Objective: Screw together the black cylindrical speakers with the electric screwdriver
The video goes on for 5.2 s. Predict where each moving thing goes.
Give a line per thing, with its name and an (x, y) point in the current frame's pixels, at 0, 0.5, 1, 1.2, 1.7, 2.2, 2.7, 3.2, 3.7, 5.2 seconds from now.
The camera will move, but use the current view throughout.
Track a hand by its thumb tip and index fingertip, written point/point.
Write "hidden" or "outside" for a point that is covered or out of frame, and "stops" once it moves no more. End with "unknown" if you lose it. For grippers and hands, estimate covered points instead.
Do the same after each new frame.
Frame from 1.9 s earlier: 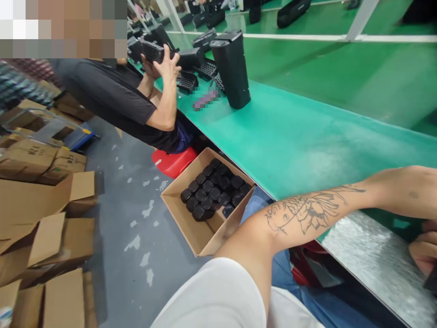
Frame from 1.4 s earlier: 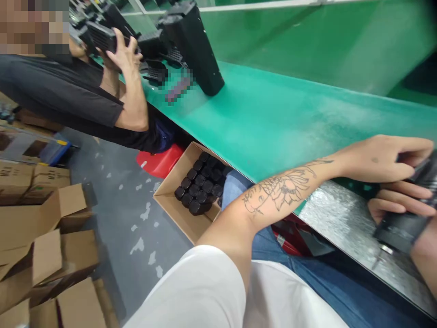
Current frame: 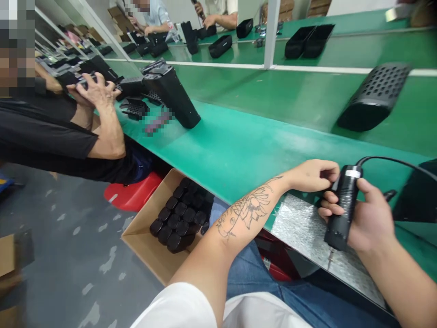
black electric screwdriver: (343, 206) (338, 209) (334, 207) (336, 207) (340, 211) (340, 211) (341, 213) (338, 215) stops
right hand: (352, 183)/(335, 183) (352, 176)/(328, 183) (349, 177)/(324, 181) (351, 178)/(326, 183) (358, 181)/(327, 191) (360, 184)/(326, 194) (358, 186)/(333, 192) (355, 189)/(333, 194) stops

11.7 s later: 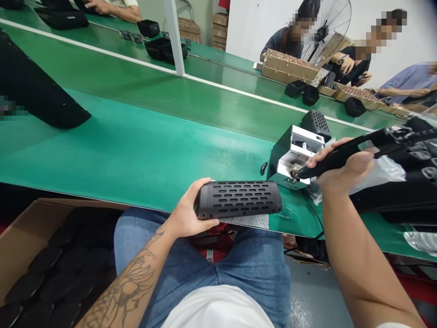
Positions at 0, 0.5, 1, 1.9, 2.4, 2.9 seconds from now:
black electric screwdriver: (362, 150) (364, 221) (344, 199) (345, 169) (345, 159) (323, 216)
right hand: (376, 150)/(332, 148) outside/(397, 205) (358, 207)/(331, 187) unknown

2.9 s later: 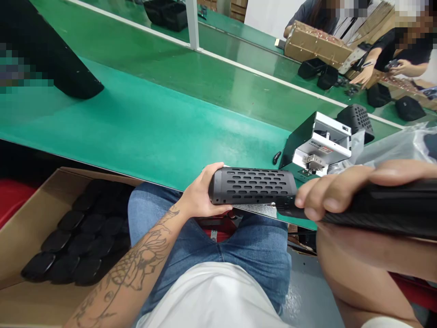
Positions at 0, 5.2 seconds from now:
black electric screwdriver: (372, 207) (399, 211)
left hand: (230, 208)/(224, 164) (258, 203)/(260, 166)

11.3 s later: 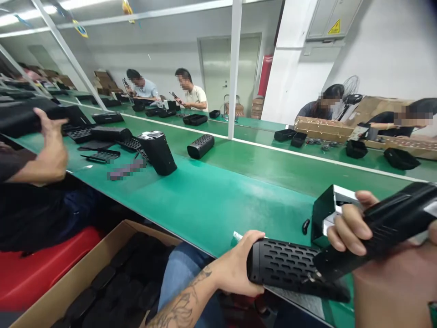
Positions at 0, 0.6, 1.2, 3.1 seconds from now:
black electric screwdriver: (379, 230) (286, 230) (284, 224) hidden
black perforated cylindrical speaker: (295, 268) (249, 171) (273, 152) (286, 165)
black perforated cylindrical speaker: (201, 146) (201, 146) (201, 146) (278, 261)
left hand: (262, 298)/(266, 233) (232, 191)/(216, 176) (270, 168)/(259, 158) (250, 277)/(249, 226)
right hand: (435, 213)/(368, 194) (289, 202)/(272, 206) (287, 204)/(274, 203) unknown

